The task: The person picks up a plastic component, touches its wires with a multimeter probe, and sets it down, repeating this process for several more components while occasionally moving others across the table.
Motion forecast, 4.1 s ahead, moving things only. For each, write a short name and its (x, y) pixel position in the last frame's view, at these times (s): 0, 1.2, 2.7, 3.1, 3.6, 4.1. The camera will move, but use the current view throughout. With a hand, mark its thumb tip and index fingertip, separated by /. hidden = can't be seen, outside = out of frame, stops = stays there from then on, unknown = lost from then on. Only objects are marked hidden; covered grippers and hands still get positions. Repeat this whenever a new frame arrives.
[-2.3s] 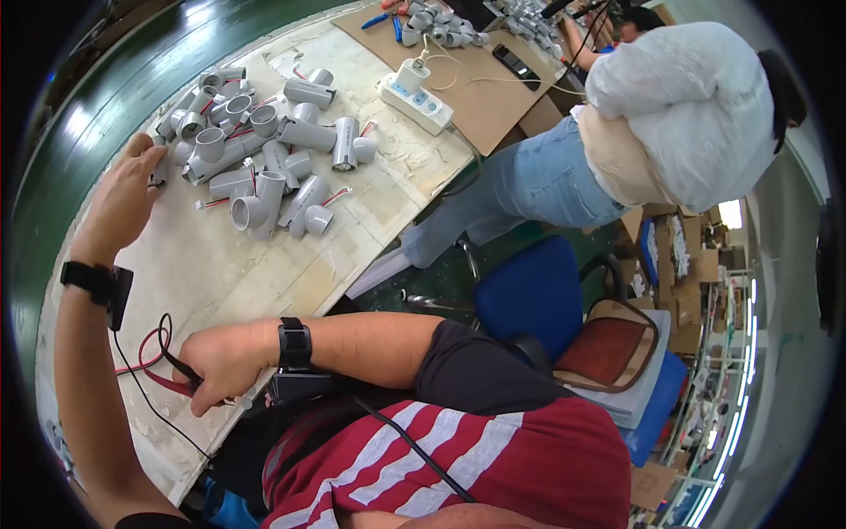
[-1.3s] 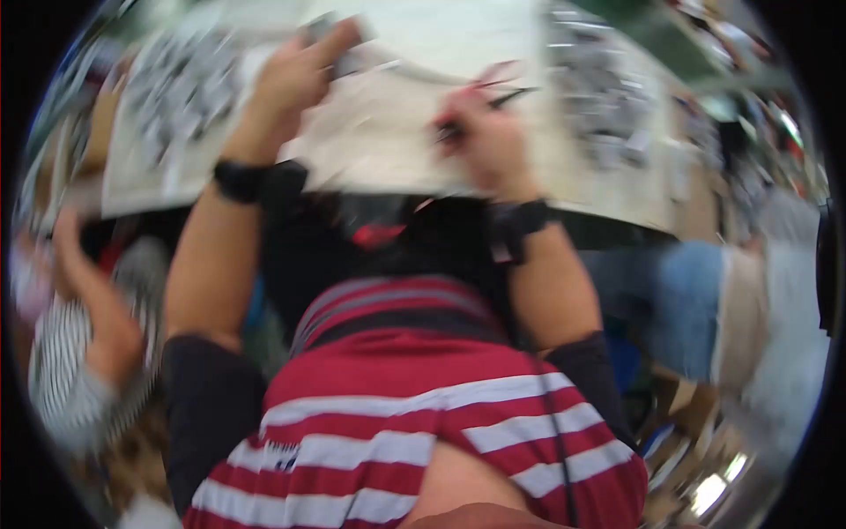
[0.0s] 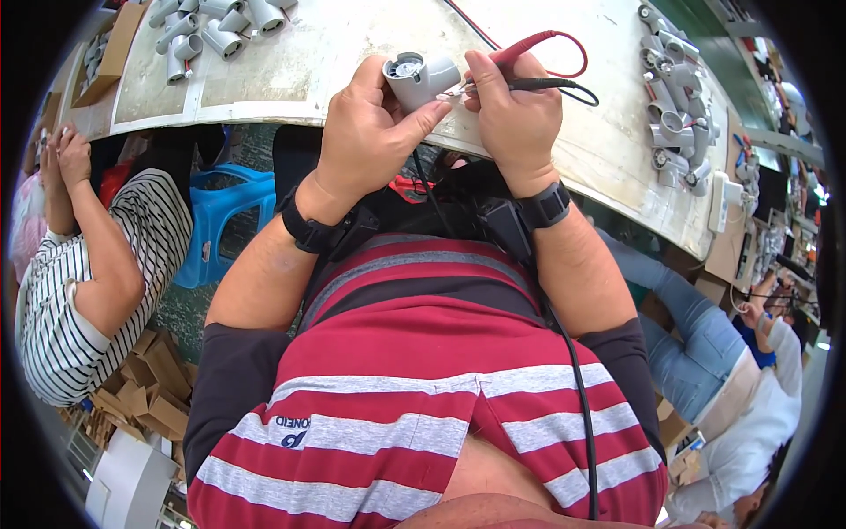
red and black multimeter probes: (516, 71) (514, 70) (489, 102) (502, 112) (499, 82) (460, 84)
gray plastic T-shaped component: hidden hidden (641, 10) outside (372, 120) (374, 147)
left hand: (445, 105)/(415, 83) (449, 98)/(409, 79) outside/(649, 12) outside (337, 85)/(389, 104) (334, 119)/(386, 134)
right hand: (471, 59)/(476, 64) (481, 51)/(482, 60) (465, 113)/(466, 121) (476, 117)/(474, 125) (477, 57)/(467, 68) (414, 78)/(424, 79)

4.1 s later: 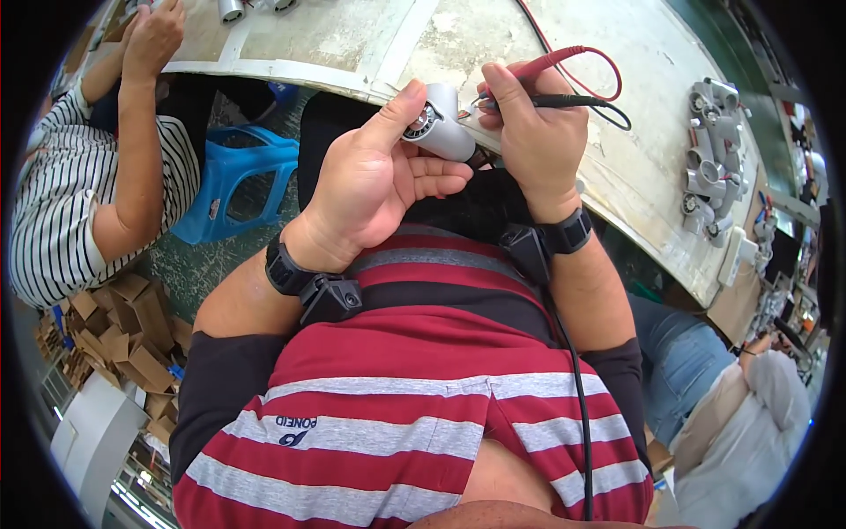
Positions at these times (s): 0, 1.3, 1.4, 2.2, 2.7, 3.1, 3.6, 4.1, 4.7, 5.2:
red and black multimeter probes: (531, 87) (534, 89) (537, 90) (580, 117) (587, 125) (578, 97) (580, 122) (550, 130) (581, 87) (542, 60)
gray plastic T-shaped component: (438, 124) (443, 107) (445, 104) (357, 8) hidden hidden hidden hidden hidden hidden
gray plastic T-shaped component: hidden hidden hidden hidden hidden hidden (738, 125) outside (426, 72) (438, 78)
left hand: (407, 84)/(449, 116) (450, 142)/(452, 102) (454, 141)/(455, 101) (384, 13)/outside outside outside (707, 125)/(719, 111) outside (440, 74)/(429, 42) (455, 100)/(452, 42)
right hand: (491, 70)/(497, 74) (490, 74)/(498, 78) (494, 75)/(502, 79) (560, 96)/(551, 99) (565, 101)/(558, 106) (552, 87)/(548, 98) (557, 117)/(550, 126) (524, 140)/(526, 141) (548, 66)/(546, 72) (498, 40)/(500, 49)

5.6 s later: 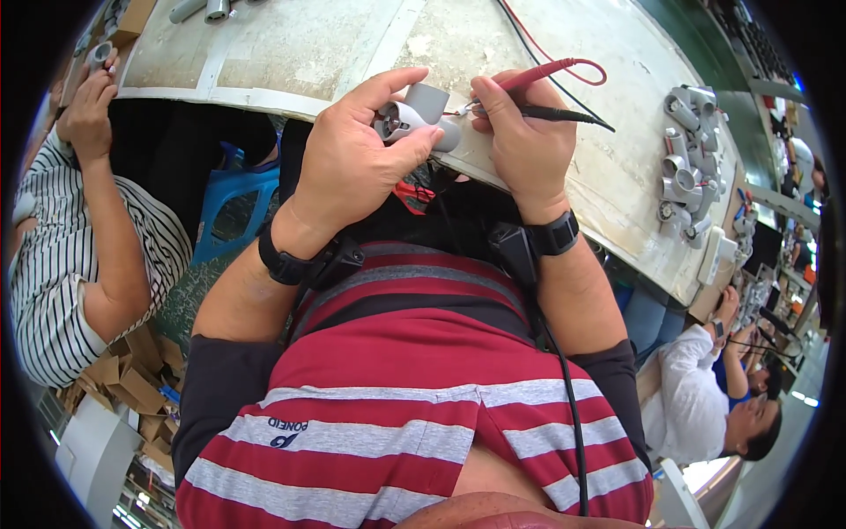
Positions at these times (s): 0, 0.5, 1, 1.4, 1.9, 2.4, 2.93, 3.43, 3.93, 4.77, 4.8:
red and black multimeter probes: (526, 97) (526, 97) (522, 88) (540, 104) (542, 115) (537, 96) (553, 107) (565, 108) (545, 101) (537, 93) (534, 93)
gray plastic T-shaped component: (419, 119) (439, 113) (439, 101) (421, 83) hidden hidden hidden (240, 26) stops
gray plastic T-shaped component: hidden hidden hidden hidden hidden (692, 112) (720, 94) (484, 171) (487, 168) (472, 158) (471, 158)
left hand: (435, 135)/(424, 79) (441, 143)/(434, 88) (444, 137)/(450, 89) (424, 102)/(416, 59) outside (659, 93)/(667, 85) (634, 58)/(631, 33) (470, 165)/(467, 140) (459, 186)/(468, 145) (450, 177)/(477, 125) (449, 176)/(477, 123)
right hand: (479, 84)/(485, 81) (477, 85)/(485, 85) (477, 78)/(483, 82) (496, 79)/(495, 85) (521, 109)/(523, 121) (506, 128)/(514, 136) (528, 128)/(526, 136) (544, 90)/(533, 92) (510, 84)/(507, 87) (494, 80)/(496, 86) (494, 80)/(497, 85)

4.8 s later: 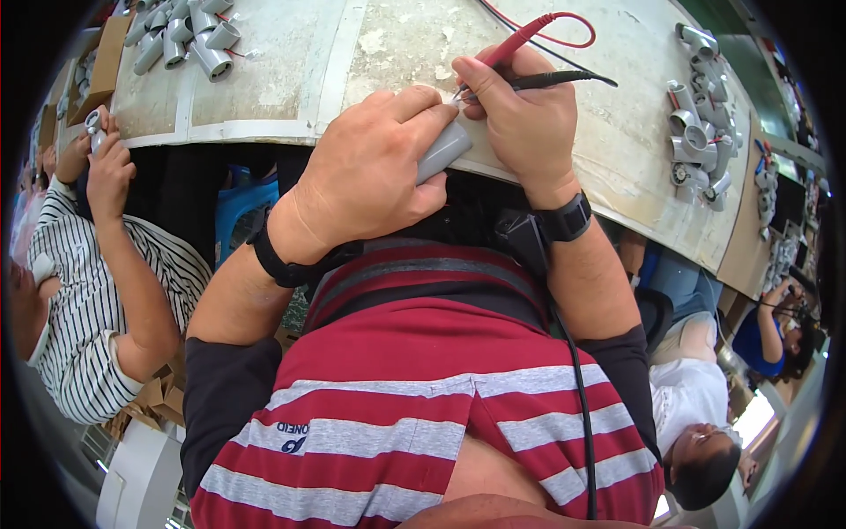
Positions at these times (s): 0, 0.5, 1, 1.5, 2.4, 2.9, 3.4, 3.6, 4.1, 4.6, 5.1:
red and black multimeter probes: (505, 70) (508, 71) (506, 71) (521, 81) (530, 92) (497, 86) (581, 101) (579, 104) (537, 65) stops
gray plastic T-shaped component: (442, 149) (436, 150) (410, 137) (429, 137) hidden hidden hidden (274, 6) stops
gray plastic T-shaped component: hidden hidden hidden hidden (701, 57) (685, 2) (469, 133) (473, 147) (467, 135) (466, 127) (466, 116)
left hand: (432, 168)/(451, 111) (431, 166)/(448, 103) (401, 160)/(417, 92) (423, 157)/(444, 98) (685, 54)/(710, 55) outside (476, 177)/(472, 99) (491, 189)/(478, 104) (491, 180)/(479, 98) (483, 165)/(466, 81) (485, 144)/(469, 59)
right hand: (460, 64)/(466, 69) (459, 65)/(466, 68) (460, 67)/(467, 68) (476, 69)/(482, 75) (497, 108)/(499, 116) (473, 114)/(477, 113) (546, 102)/(539, 105) (553, 87)/(539, 89) (501, 57)/(502, 62) stops

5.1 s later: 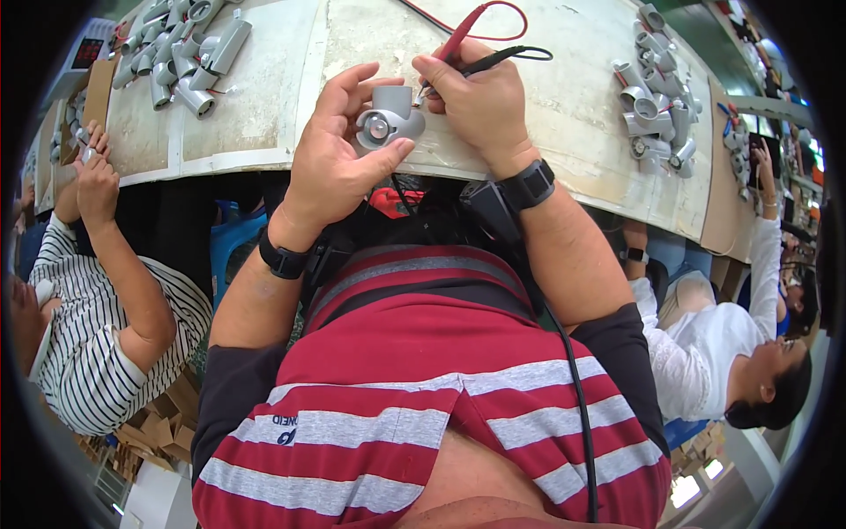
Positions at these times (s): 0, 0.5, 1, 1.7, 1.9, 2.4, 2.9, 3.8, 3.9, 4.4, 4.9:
red and black multimeter probes: (460, 57) (437, 54) (510, 64) (486, 79) (487, 73) (426, 50) (438, 53) (540, 73) (517, 71) (494, 54) (499, 33)
gray plastic T-shaped component: (389, 119) (375, 109) (351, 86) hidden hidden hidden hidden hidden hidden hidden hidden
gray plastic T-shaped component: hidden hidden hidden hidden hidden (634, 8) outside (445, 97) (431, 114) (415, 100) (437, 88)
left hand: (409, 141)/(385, 69) (393, 126)/(378, 63) (378, 113)/(350, 68) outside (637, 31)/(650, 33) outside/(647, 11) outside (423, 66)/(435, 86) (435, 74)/(441, 99) (404, 57)/(416, 73) (427, 54)/(453, 70)
right hand: (419, 62)/(425, 69) (409, 59)/(414, 62) (463, 52)/(458, 57) (464, 90)/(469, 102) (459, 89)/(464, 99) (414, 87)/(424, 85) (423, 92)/(435, 89) (510, 58)/(501, 65) (494, 55)/(490, 65) (470, 56)/(480, 61) (471, 44)/(478, 47)

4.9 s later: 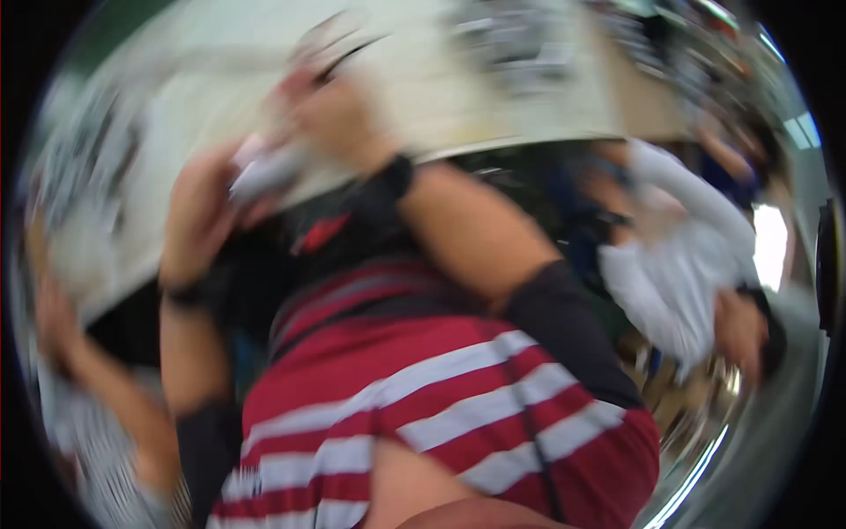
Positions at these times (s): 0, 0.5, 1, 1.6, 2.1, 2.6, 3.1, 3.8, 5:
red and black multimeter probes: (308, 79) (307, 96) (273, 102) (280, 98) (273, 98) (354, 95) (348, 109) hidden (277, 127)
gray plastic T-shaped component: (266, 169) (272, 176) (232, 188) (234, 167) (229, 167) (173, 161) hidden hidden hidden
gray plastic T-shaped component: (510, 65) (510, 65) (510, 65) (510, 65) (510, 65) (510, 65) (510, 65) (486, 89) (280, 218)
left hand: (242, 146)/(275, 143) (254, 153)/(280, 154) (232, 183)/(228, 156) (242, 175)/(222, 145) (255, 170)/(238, 138) (196, 167)/(169, 161) (229, 96)/(219, 45) (472, 91)/(495, 53) (267, 205)/(276, 190)
right hand: (288, 106)/(296, 104) (275, 101)/(284, 110) (261, 126)/(273, 120) (258, 121)/(271, 121) (261, 117)/(273, 115) (319, 92)/(320, 99) (324, 131)/(328, 138) (347, 125)/(328, 97) (251, 152)/(257, 149)

